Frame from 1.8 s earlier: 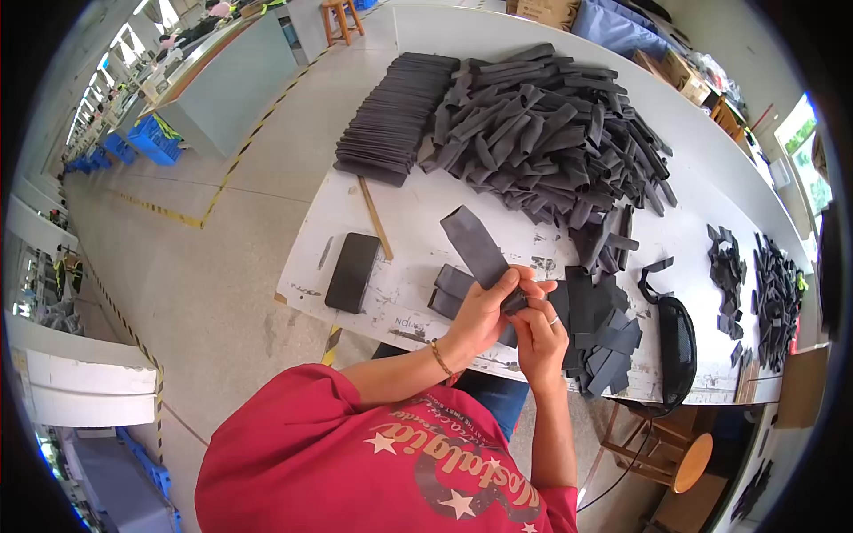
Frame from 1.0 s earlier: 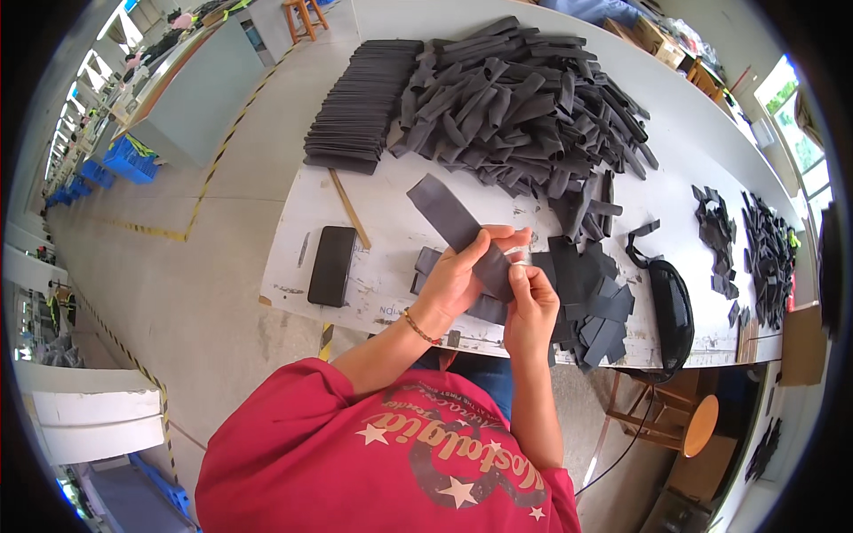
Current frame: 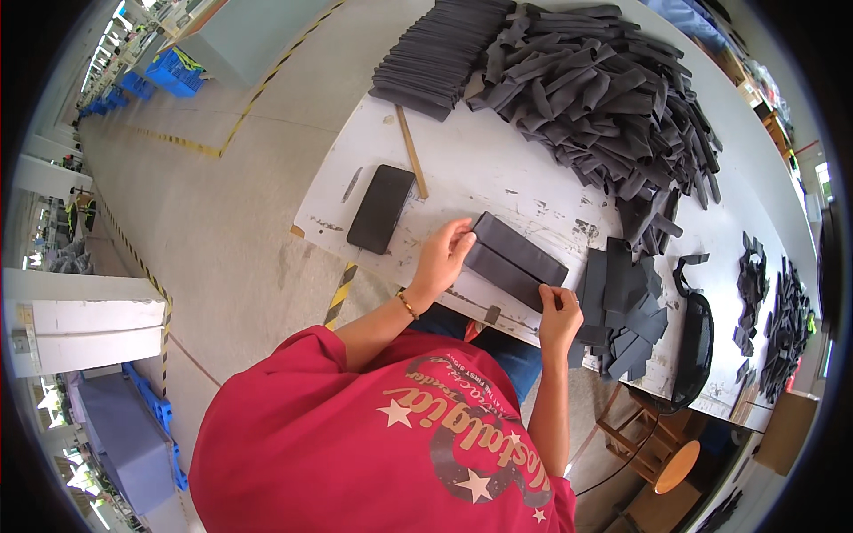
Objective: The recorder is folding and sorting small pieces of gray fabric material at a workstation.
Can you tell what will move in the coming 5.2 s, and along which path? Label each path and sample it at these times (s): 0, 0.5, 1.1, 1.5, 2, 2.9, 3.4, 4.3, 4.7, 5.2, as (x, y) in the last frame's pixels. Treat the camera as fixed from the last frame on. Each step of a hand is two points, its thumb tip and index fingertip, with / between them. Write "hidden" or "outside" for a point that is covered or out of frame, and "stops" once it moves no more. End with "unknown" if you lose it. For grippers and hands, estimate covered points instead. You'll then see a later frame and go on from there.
gray fabric sleeve: hidden hidden hidden hidden hidden hidden hidden (643, 209) (641, 222) (522, 199)
left hand: (469, 235)/(466, 222) (480, 278)/(477, 244) (475, 284)/(486, 252) (473, 260)/(473, 238) (471, 261)/(468, 243) (474, 275)/(472, 245) (468, 279)/(479, 250) (648, 215)/(633, 204) (627, 218)/(623, 217) (521, 204)/(533, 205)
right hand: (544, 287)/(548, 292) (548, 292)/(551, 298) (549, 295)/(555, 297) (556, 300)/(559, 301) (555, 296)/(559, 297) (552, 296)/(555, 297) (551, 295)/(553, 297) (597, 269)/(621, 267) (580, 280)/(585, 280) (586, 278)/(593, 273)

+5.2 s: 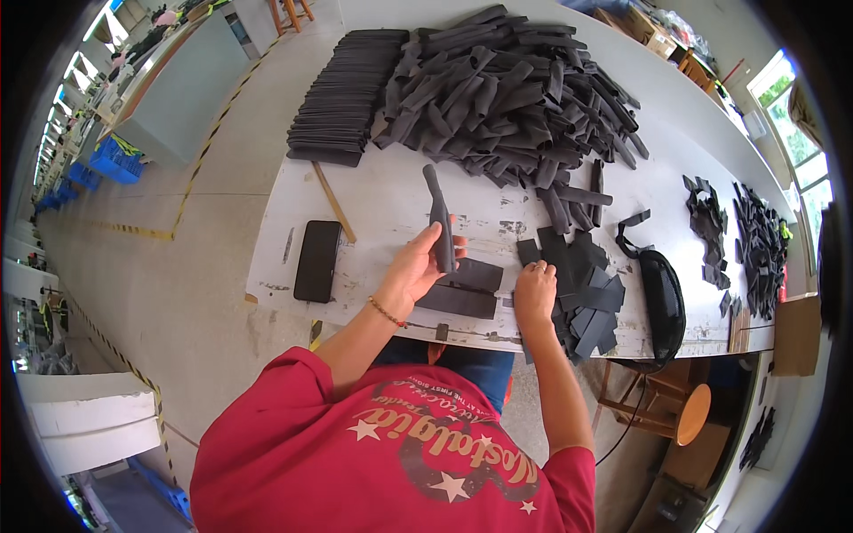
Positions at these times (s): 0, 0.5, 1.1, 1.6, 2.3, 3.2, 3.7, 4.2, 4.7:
gray fabric sleeve: (440, 220) (432, 221) (450, 223) (448, 222) (446, 228) (437, 227) (429, 224) (423, 222) (433, 221)
flat dark insert strip: (548, 253) (545, 257) (485, 279) (496, 270) (494, 285) (483, 292) hidden hidden hidden
left hand: (439, 224)/(453, 222) (438, 225)/(443, 222) (459, 231)/(462, 227) (469, 240)/(461, 215) (482, 260)/(474, 228) (482, 248)/(495, 263) (469, 228)/(476, 239) (457, 224)/(469, 230) (462, 212)/(461, 222)
right hand: (528, 274)/(534, 267) (547, 272)/(553, 252) (488, 297)/(495, 275) (497, 282)/(507, 261) (487, 287)/(502, 261) (477, 295)/(483, 286) (487, 307)/(492, 303) (471, 285)/(474, 283) (479, 302)/(484, 299)

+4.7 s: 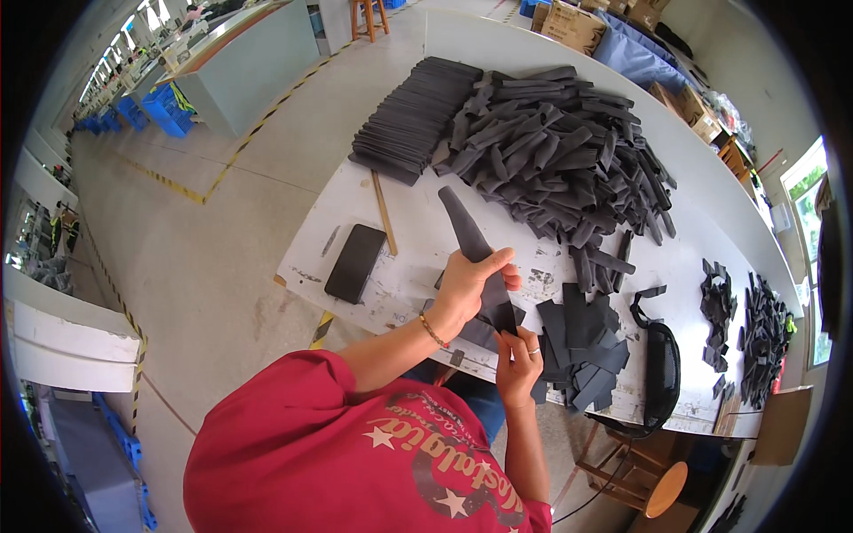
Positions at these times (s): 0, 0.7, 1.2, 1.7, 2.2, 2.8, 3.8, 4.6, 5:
gray fabric sleeve: (478, 253) (477, 248) (470, 250) (466, 254) (467, 257) (466, 257) (466, 250) (480, 273) (491, 280)
left hand: (509, 250)/(505, 259) (510, 256)/(507, 267) (488, 235)/(490, 240) (490, 242)/(496, 246) (488, 252)/(505, 254) (488, 257)/(504, 259) (479, 239)/(508, 236) (468, 231)/(481, 235) (459, 234)/(464, 232)
right hand: (499, 336)/(506, 335) (496, 317)/(500, 314) (491, 317)/(499, 317) (493, 318)/(498, 316) (498, 316)/(505, 314) (497, 314)/(500, 310) (495, 295)/(500, 300) (525, 299)/(522, 307) (542, 296)/(535, 300)

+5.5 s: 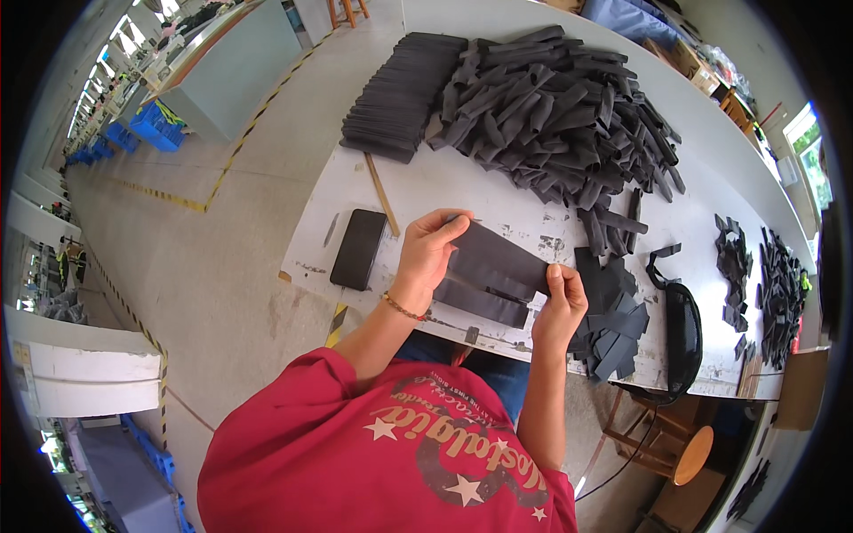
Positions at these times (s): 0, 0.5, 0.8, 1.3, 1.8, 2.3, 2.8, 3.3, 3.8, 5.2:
gray fabric sleeve: (500, 255) (503, 262) (498, 263) (478, 301) (495, 309) stops
gray fabric sleeve: hidden hidden hidden hidden (597, 235) (582, 237) (547, 258) (528, 234) (552, 269) (524, 244)
flat dark insert strip: hidden hidden hidden hidden hidden (585, 277) (597, 271) (571, 312) (589, 308) (555, 297)
left hand: (465, 219)/(469, 213) (465, 227)/(474, 221) (459, 225)/(467, 226) (451, 280)/(445, 275) (514, 241)/(511, 236) (582, 225)/(574, 227) (530, 248)/(536, 238) (503, 232)/(505, 227) (560, 263)/(556, 261) (527, 243)/(525, 241)
right hand: (555, 266)/(549, 270) (559, 273)/(555, 276) (550, 277)/(548, 279) (517, 305)/(528, 307) (582, 284)/(591, 284) (569, 288)/(572, 287) (603, 286)/(609, 268) (556, 308)/(568, 305) (580, 317)/(598, 300) (550, 305)/(556, 285)

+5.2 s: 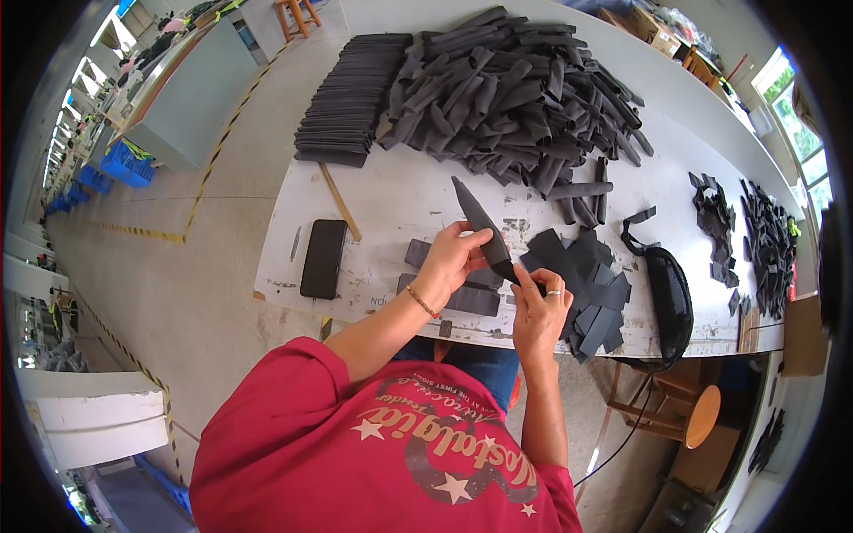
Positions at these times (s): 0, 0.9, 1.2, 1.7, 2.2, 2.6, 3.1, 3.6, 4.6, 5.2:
gray fabric sleeve: (482, 231) (456, 233) (448, 219) (441, 218) (443, 220) (438, 225) (439, 227) (439, 222) (474, 238) (461, 248)
flat dark insert strip: (522, 280) (506, 282) (502, 282) hidden hidden hidden hidden hidden hidden hidden
left hand: (487, 228)/(486, 227) (501, 243)/(513, 243) (495, 236)/(504, 241) (486, 235)/(497, 246) (453, 202)/(475, 199) (463, 222)/(489, 224) (472, 235)/(493, 238) (466, 220)/(496, 220) (368, 183)/(410, 165) (440, 221)/(457, 206)
right hand: (519, 289)/(521, 267) (493, 280)/(512, 261) (489, 284)/(506, 267) (484, 281)/(490, 273) (502, 291)/(507, 284) (496, 287)/(499, 283) (488, 285)/(491, 283) (475, 268)/(486, 272) (527, 270)/(524, 273) (513, 272)/(508, 279)

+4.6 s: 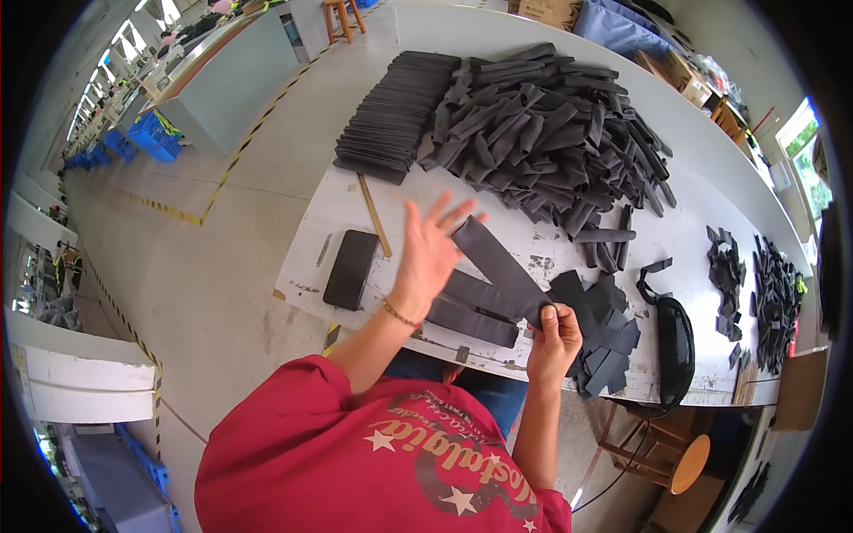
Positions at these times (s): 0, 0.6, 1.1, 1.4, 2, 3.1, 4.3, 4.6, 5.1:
gray fabric sleeve: (504, 270) (490, 278) (491, 269) (503, 259) (490, 295) (470, 325) stops
gray fabric sleeve: (605, 236) (605, 236) (605, 236) (605, 236) (605, 236) (605, 236) (500, 275) (484, 264) (478, 251)
left hand: (416, 203)/(456, 191) (480, 251)/(497, 239) (498, 282)/(506, 283) (506, 283)/(511, 283) (475, 268)/(476, 269) (437, 297)/(429, 282) (497, 269)/(500, 277) (486, 256)/(498, 266) (488, 261)/(497, 255)
right hand: (551, 308)/(548, 311) (539, 308)/(532, 314) (517, 317)/(528, 309) (545, 313)/(542, 300) (523, 320)/(518, 317) (572, 271)/(577, 268) (565, 305)/(573, 299) (568, 308)/(570, 305) (563, 314)/(580, 301)

